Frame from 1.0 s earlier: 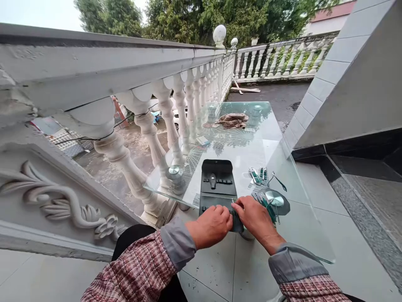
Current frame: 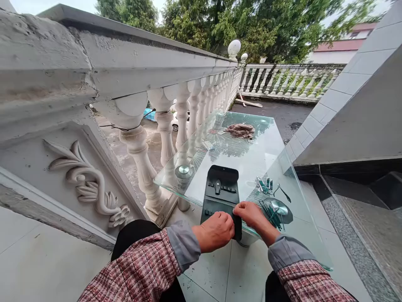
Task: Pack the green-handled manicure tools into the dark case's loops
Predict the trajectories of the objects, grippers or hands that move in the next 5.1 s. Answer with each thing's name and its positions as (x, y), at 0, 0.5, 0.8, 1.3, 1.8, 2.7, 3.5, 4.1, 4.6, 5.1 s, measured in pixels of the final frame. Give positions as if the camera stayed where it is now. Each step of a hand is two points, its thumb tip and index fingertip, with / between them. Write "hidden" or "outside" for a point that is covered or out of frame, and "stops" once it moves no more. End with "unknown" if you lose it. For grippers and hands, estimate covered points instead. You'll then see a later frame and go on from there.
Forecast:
dark manicure case: (221, 198) (223, 194) (227, 192) (223, 192) stops
thin green-handled pick: (239, 209) (242, 206) (243, 204) (264, 194) hidden hidden hidden hidden hidden hidden
left hand: (227, 231)/(232, 225) (229, 226)/(235, 220) (229, 222)/(237, 217) (223, 221)/(233, 215) (224, 217)/(232, 211) (224, 218)/(233, 212) (224, 218)/(234, 212) (225, 219)/(234, 212) (222, 218)/(234, 213) (249, 280)/(256, 277)
right hand: (236, 212)/(236, 215) (239, 207)/(241, 207) (244, 201)/(246, 200) (266, 188)/(268, 188) unknown

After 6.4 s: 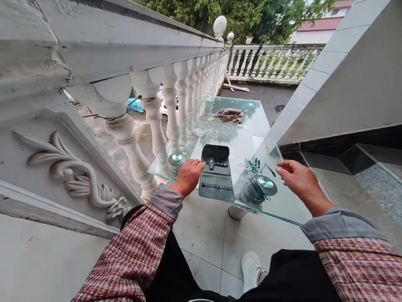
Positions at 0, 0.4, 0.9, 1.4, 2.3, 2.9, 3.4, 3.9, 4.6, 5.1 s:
left hand: (198, 168)/(203, 165) (204, 180)/(207, 178) (204, 183)/(210, 181) (206, 186)/(212, 183) (205, 187)/(212, 186) (209, 188)/(215, 186) (197, 184)/(198, 186) (207, 189)/(203, 184) (210, 187)/(207, 184) (212, 188)/(208, 184)
right hand: (276, 170)/(276, 168) (270, 180)/(268, 182) (263, 187)/(267, 192) (265, 186)/(265, 189) (267, 184)/(267, 187) (269, 186)/(268, 188) (266, 186)/(267, 188) (268, 180)/(267, 183) (258, 178)/(258, 181) (258, 181)/(259, 183)

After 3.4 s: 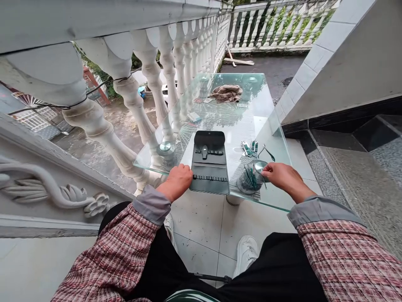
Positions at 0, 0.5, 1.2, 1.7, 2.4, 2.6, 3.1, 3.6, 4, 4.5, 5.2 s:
left hand: (184, 176)/(186, 177) (196, 180)/(192, 175) (199, 178)/(196, 174) (200, 178)/(197, 174) (201, 178)/(198, 174) (200, 178)/(198, 174) (200, 178)/(198, 174) (200, 179)/(198, 174) (200, 180)/(198, 174) (200, 180)/(197, 175) (195, 182)/(192, 174)
right hand: (263, 172)/(264, 175) (264, 166)/(263, 169) (254, 164)/(254, 168) (254, 167)/(254, 170) (258, 169)/(256, 171) (253, 168)/(258, 173) (257, 169)/(256, 172) (258, 169)/(256, 173) (258, 167)/(258, 171) (257, 165)/(259, 170) (257, 165)/(255, 164)

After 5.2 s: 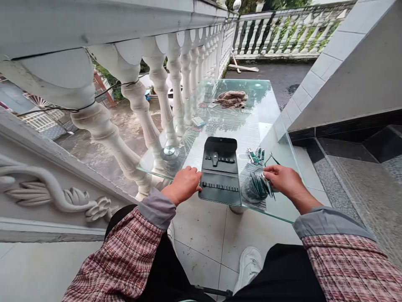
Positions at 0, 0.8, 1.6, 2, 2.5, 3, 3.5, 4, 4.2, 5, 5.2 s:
long green-handled manicure tool: hidden hidden (266, 173) (263, 171) (249, 173) (217, 174) (208, 173) (269, 166) (277, 171) (271, 176) (277, 183)
left hand: (200, 189)/(196, 180) (201, 183)/(202, 185) (200, 182)/(202, 184) (198, 181)/(202, 185) (202, 185)/(203, 184) (200, 193)/(198, 180) (203, 195)/(200, 179) (206, 188)/(207, 179) (209, 186)/(209, 178) (215, 184)/(216, 178) (216, 184)/(216, 178)
right hand: (264, 174)/(262, 173) (263, 173)/(261, 173) (271, 164)/(271, 163) (273, 164)/(273, 161) (255, 165)/(259, 164) (221, 164)/(225, 166) (211, 161)/(214, 161) (277, 158)/(282, 156) (286, 163)/(290, 162) (274, 169)/(273, 168) (280, 174)/(279, 172)

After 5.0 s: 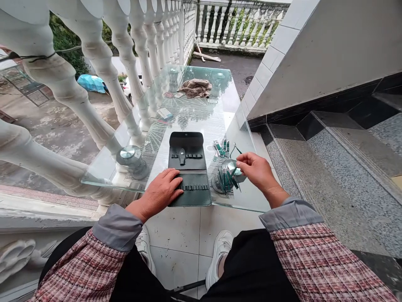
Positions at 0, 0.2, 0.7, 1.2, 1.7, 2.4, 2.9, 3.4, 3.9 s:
long green-handled manicure tool: (235, 170) (241, 176) hidden hidden hidden hidden hidden hidden hidden
flat silver-tipped manicure tool: hidden hidden (232, 174) (232, 175) (205, 175) (174, 183) (174, 183) (172, 185) (173, 187)
left hand: (182, 189)/(182, 182) (183, 189)/(183, 182) (185, 188)/(186, 183) (181, 190)/(182, 186) (181, 192)/(178, 187) (174, 185)/(174, 193) (175, 209)/(172, 182) stops
right hand: (237, 163)/(237, 162) (242, 167)/(242, 165) (235, 178)/(238, 180) (239, 181)/(238, 184) (204, 178)/(210, 179) (177, 173)/(183, 174) (177, 169)/(178, 167) (175, 176)/(176, 178) (198, 162)/(198, 162)

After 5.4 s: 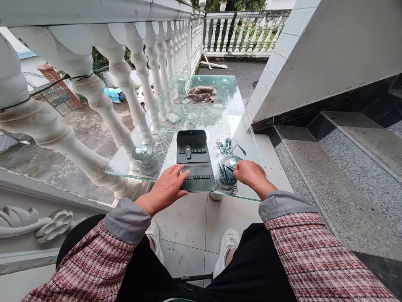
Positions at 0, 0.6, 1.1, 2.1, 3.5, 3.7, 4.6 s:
slim dark green manicure tool: (231, 169) (204, 169) (187, 169) (190, 168) (185, 171) (185, 171) (184, 175)
left hand: (185, 192)/(190, 174) (201, 193)/(198, 187) (189, 180)/(185, 188) (178, 181)/(177, 179) (180, 188)/(181, 179) stops
right hand: (238, 174)/(236, 176) (205, 173)/(208, 176) (186, 177)/(191, 180) (189, 160)/(194, 162) (183, 166)/(184, 165) (183, 168)/(184, 168) (185, 172)/(185, 173)

